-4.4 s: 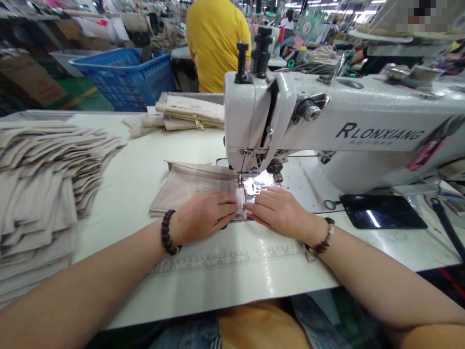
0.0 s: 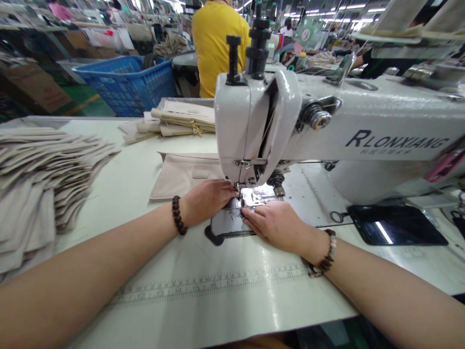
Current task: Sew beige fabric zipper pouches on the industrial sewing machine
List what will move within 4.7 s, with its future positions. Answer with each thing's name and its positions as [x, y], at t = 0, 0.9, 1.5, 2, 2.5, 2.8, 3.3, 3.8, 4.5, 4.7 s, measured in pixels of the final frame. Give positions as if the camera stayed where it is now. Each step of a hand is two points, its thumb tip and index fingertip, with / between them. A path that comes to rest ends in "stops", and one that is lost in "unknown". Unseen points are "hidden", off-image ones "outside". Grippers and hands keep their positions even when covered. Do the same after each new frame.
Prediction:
beige zipper pouch: [190, 174] [218, 267] [210, 257] [213, 268] [214, 273] [214, 274] [212, 270] [213, 274] [215, 269] [214, 267]
left hand: [233, 197]/[238, 197] [225, 248]/[232, 228] [218, 327]/[232, 298] outside/[253, 323] [238, 347]/[252, 322] outside/[252, 324] [239, 346]/[252, 322] [240, 339]/[252, 319] [237, 332]/[252, 313] [240, 336]/[253, 315]
right hand: [246, 221]/[246, 214] [251, 216]/[253, 216] outside/[253, 318] outside/[256, 331] outside/[267, 346] [275, 346]/[261, 322] [280, 344]/[261, 325] outside/[268, 338] outside/[267, 329] outside/[263, 331]

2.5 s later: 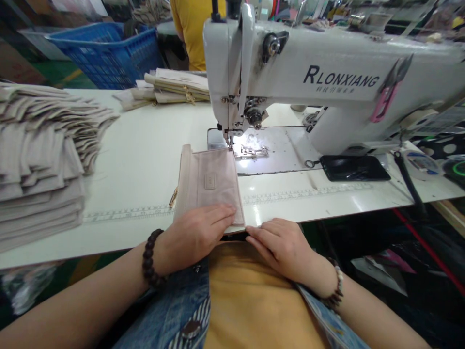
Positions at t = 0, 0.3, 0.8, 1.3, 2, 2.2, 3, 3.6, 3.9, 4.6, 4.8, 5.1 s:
beige zipper pouch: [209, 189] [209, 189] [208, 188] [208, 187] [210, 187] [209, 186] [207, 179] [205, 149] [203, 137] [198, 122] [198, 120] [190, 128]
left hand: [227, 224]/[237, 218] [229, 222]/[237, 217] [227, 224]/[238, 218] [228, 218]/[237, 214] [226, 217]/[237, 211] [228, 219]/[238, 213] [224, 212]/[237, 211] [224, 171]/[230, 176] [224, 160]/[230, 162] [222, 147]/[228, 151] [223, 145]/[230, 150] [212, 171]/[212, 154]
right hand: [249, 239]/[248, 232] [253, 228]/[244, 219] [256, 228]/[244, 221] [258, 235]/[248, 228] [259, 231]/[247, 221] [256, 233]/[245, 224] [252, 228]/[237, 214] [247, 189]/[233, 178] [244, 175]/[230, 166] [240, 168]/[231, 163] stops

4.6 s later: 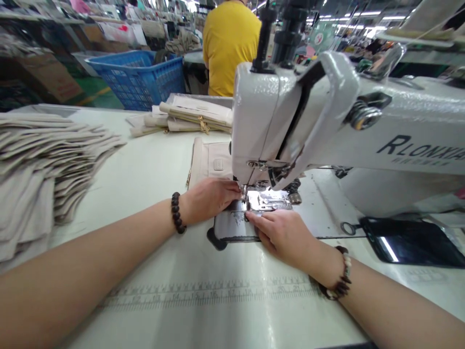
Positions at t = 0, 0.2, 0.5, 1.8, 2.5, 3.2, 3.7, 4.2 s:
beige zipper pouch: [212, 164] [211, 162] [200, 174] [193, 213] [198, 196] [198, 186] stops
left hand: [237, 197]/[244, 200] [239, 194]/[246, 198] [222, 234]/[224, 205] [238, 235]/[250, 228] [231, 221]/[244, 216] [232, 212]/[244, 205] stops
right hand: [258, 227]/[246, 216] [258, 227]/[247, 216] [263, 229]/[249, 220] [259, 240]/[264, 247] [267, 226]/[284, 241] [252, 224]/[251, 205] stops

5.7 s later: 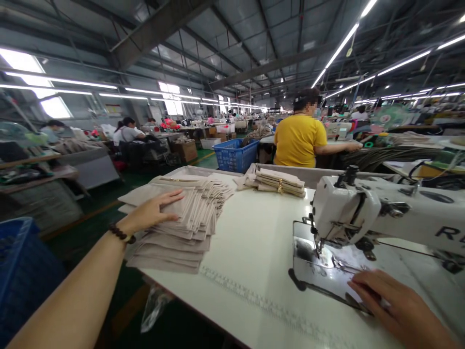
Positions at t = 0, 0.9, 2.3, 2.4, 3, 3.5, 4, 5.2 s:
beige zipper pouch: [149, 194] [178, 165] outside outside outside outside outside [282, 281]
left hand: [181, 218]/[183, 195] [160, 169]/[168, 160] unknown

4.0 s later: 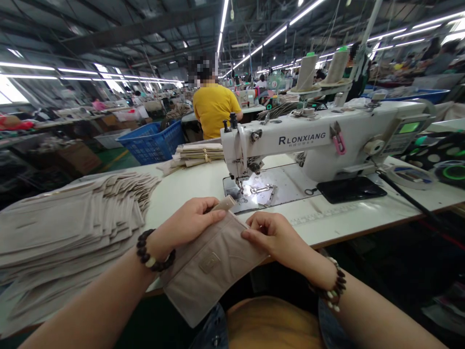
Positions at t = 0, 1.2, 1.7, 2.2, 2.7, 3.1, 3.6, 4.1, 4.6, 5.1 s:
beige zipper pouch: [212, 262] [216, 224] [216, 220] [214, 220] [214, 223] [209, 220] [224, 208] stops
left hand: [229, 212]/[225, 219] [235, 200]/[234, 205] [237, 198]/[238, 202] [235, 194]/[233, 199] [238, 198]/[235, 202] [225, 192]/[223, 197] [236, 186]/[237, 186] stops

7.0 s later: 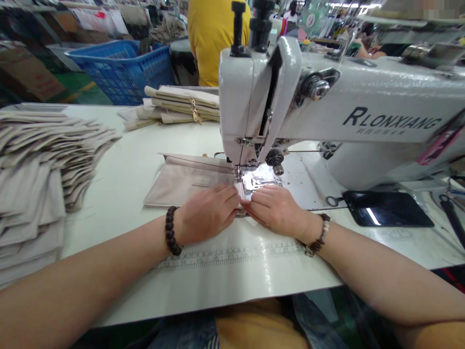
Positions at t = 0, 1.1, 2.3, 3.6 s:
beige zipper pouch: [193, 180] [192, 172] [194, 170] [193, 159]
left hand: [240, 208]/[239, 202] [243, 190]/[244, 193] [240, 195]/[243, 198] [235, 180]/[238, 183]
right hand: [245, 207]/[250, 208] [238, 216]/[243, 201] [245, 200]/[249, 203] [247, 200]/[246, 200]

